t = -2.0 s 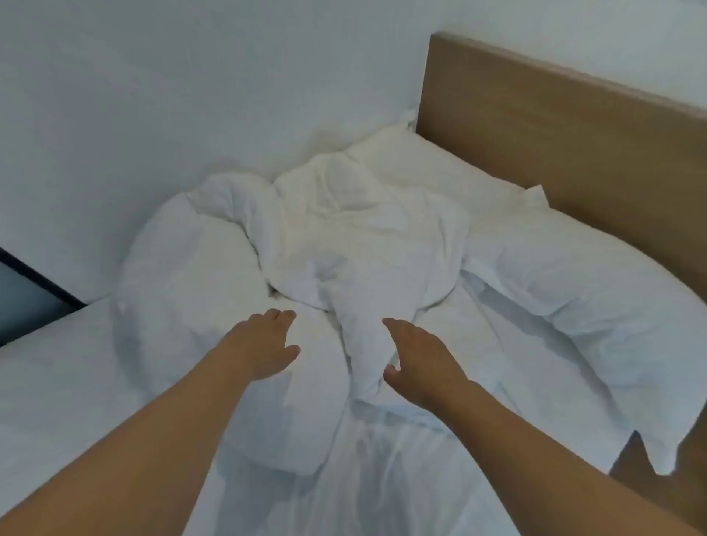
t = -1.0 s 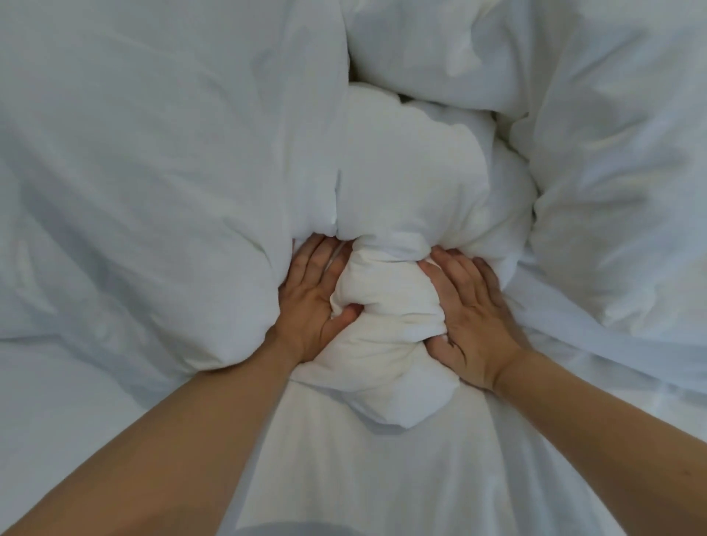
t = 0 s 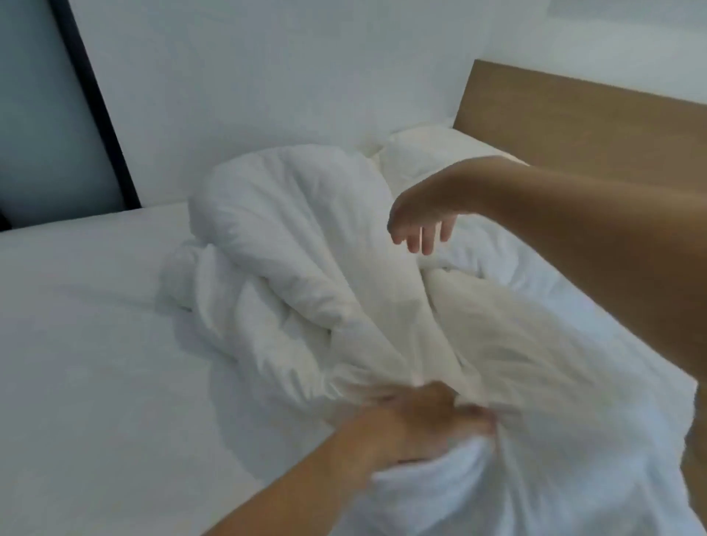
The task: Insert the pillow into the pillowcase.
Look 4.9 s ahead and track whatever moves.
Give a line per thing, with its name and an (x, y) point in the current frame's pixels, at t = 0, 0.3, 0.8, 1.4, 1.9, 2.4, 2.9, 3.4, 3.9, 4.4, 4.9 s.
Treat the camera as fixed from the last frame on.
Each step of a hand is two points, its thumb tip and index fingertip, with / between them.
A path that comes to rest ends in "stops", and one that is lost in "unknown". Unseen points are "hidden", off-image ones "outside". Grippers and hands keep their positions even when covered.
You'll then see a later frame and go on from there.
white duvet: (409, 332) (368, 314) (347, 308) (328, 288) (327, 269) (134, 234) (220, 264) (236, 229) (279, 231) (293, 224) (362, 185)
left hand: (495, 434)/(460, 423) (250, 353)/(255, 365) (217, 255)/(217, 239) (189, 380)/(179, 383) (252, 269)/(228, 263) outside (175, 239)/(177, 220) (179, 171)/(186, 166) (264, 198)/(259, 185) (270, 202)/(269, 193) (336, 142)/(346, 131)
right hand: (398, 235)/(398, 245) (285, 337)/(293, 304) (330, 246)/(335, 210) (383, 174)/(393, 160) (283, 266)/(287, 250) (139, 151)/(156, 154) (221, 275)/(224, 249) (261, 203)/(271, 184) (289, 229)/(300, 219) (293, 232)/(302, 220) (380, 146)/(383, 148)

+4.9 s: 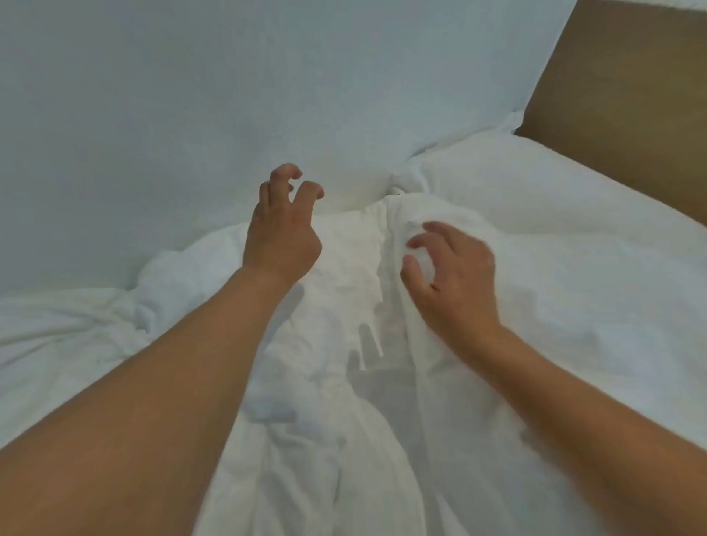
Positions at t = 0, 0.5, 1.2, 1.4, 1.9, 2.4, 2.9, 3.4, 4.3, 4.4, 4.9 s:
white duvet: (353, 365) (430, 334) (450, 349) (444, 339) (477, 372) (579, 255) (560, 230) (528, 264) (551, 318) (551, 322) (544, 366)
left hand: (289, 228)/(314, 194) (374, 284)/(355, 279) (476, 281)/(477, 256) (471, 287)/(453, 277) (453, 281)/(442, 293) (566, 118)/(560, 133) (554, 206)/(515, 188) (515, 252)/(485, 233) (604, 407)/(572, 370) (600, 404)/(577, 363) (616, 392)/(588, 374)
right hand: (404, 255)/(409, 242) (468, 337)/(475, 316) (462, 361)/(477, 329) (452, 358)/(475, 320) (498, 364)/(477, 346) (607, 256)/(582, 246) (625, 190)/(628, 161) (566, 243)/(570, 217) (688, 330)/(682, 300) (681, 326)/(676, 297) outside

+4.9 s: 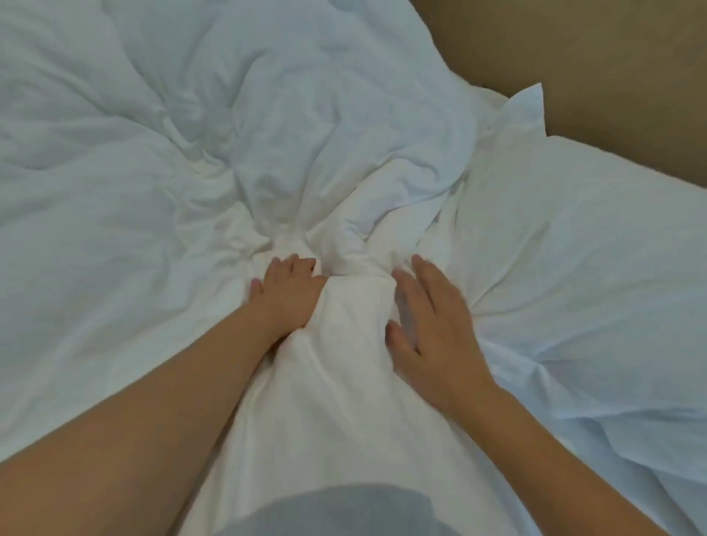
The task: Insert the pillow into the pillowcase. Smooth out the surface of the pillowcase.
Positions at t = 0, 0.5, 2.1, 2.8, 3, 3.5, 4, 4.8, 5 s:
white duvet: (254, 265) (154, 513) (438, 365) outside (686, 256) outside (478, 454) outside outside
left hand: (316, 282)/(308, 267) outside (470, 354)/(428, 329) unknown
right hand: (389, 317)/(396, 276) outside/(449, 513) (650, 382)/(652, 260) outside outside outside outside/(659, 369) outside/(461, 522) outside

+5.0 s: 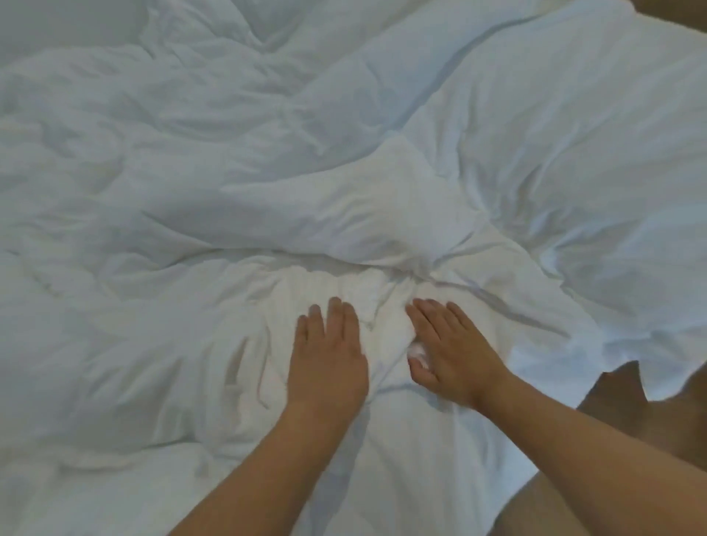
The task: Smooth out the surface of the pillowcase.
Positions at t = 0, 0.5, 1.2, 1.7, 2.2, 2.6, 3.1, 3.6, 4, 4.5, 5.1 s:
white duvet: (309, 232) (263, 217) (188, 147) (32, 240) outside outside outside outside outside outside outside
left hand: (354, 345)/(342, 304) (331, 342)/(315, 334) (349, 339)/(291, 302) outside/(120, 503) outside outside outside outside outside outside outside
right hand: (413, 358)/(417, 313) (462, 273)/(454, 280) (479, 52)/(465, 96) (247, 377)/(353, 316) outside/(62, 510) outside outside outside outside outside outside

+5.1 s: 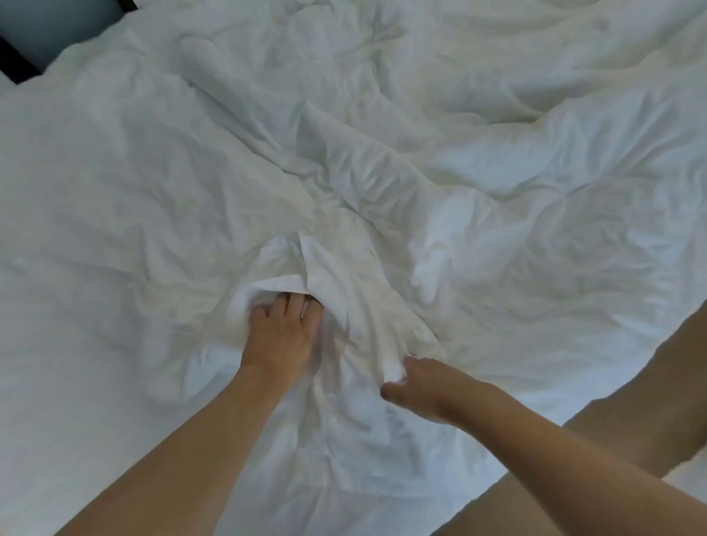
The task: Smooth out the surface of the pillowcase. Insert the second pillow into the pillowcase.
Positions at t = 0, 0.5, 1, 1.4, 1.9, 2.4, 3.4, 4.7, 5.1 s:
white duvet: (353, 221) (294, 227) (247, 261) (266, 266) (472, 170) (569, 81) outside outside outside
left hand: (296, 352)/(306, 309) (220, 379)/(228, 377) (76, 342)/(43, 335) (168, 277)/(173, 284) (435, 93)/(432, 75) (518, 21)/(497, 15) outside (522, 40)/(511, 37) outside
right hand: (378, 391)/(402, 370) (285, 456)/(290, 444) outside/(166, 482) (249, 415)/(242, 423) (547, 262)/(538, 264) outside/(682, 137) outside outside outside

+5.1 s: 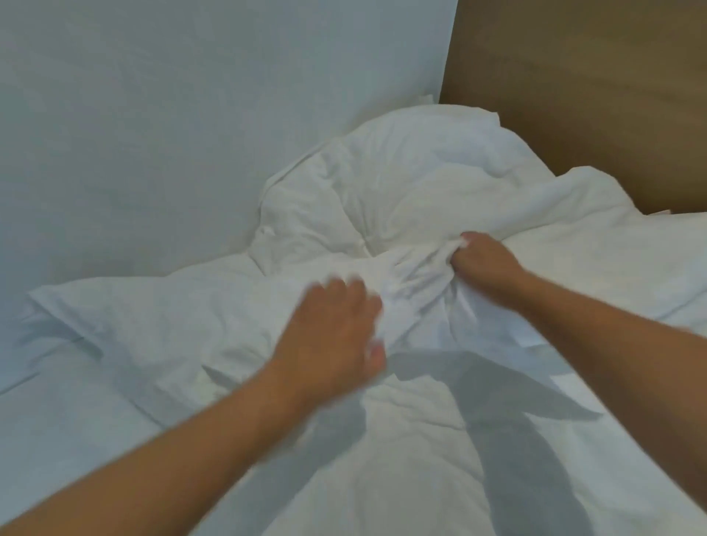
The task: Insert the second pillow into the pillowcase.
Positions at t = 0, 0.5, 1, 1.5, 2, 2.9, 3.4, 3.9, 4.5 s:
white duvet: (365, 332) (425, 241) (422, 216) (447, 208) (443, 223) (581, 275) (675, 308) outside outside
left hand: (376, 344)/(362, 314) (360, 29)/(376, 73) (454, 159)/(445, 140) (473, 162)/(460, 146) (521, 267)/(490, 220) (569, 156)/(538, 157) outside/(699, 143) outside outside
right hand: (448, 252)/(447, 259) (552, 149)/(561, 142) (485, 197)/(492, 181) (494, 198)/(494, 196) (501, 191)/(502, 198) (703, 194)/(689, 191) outside outside outside

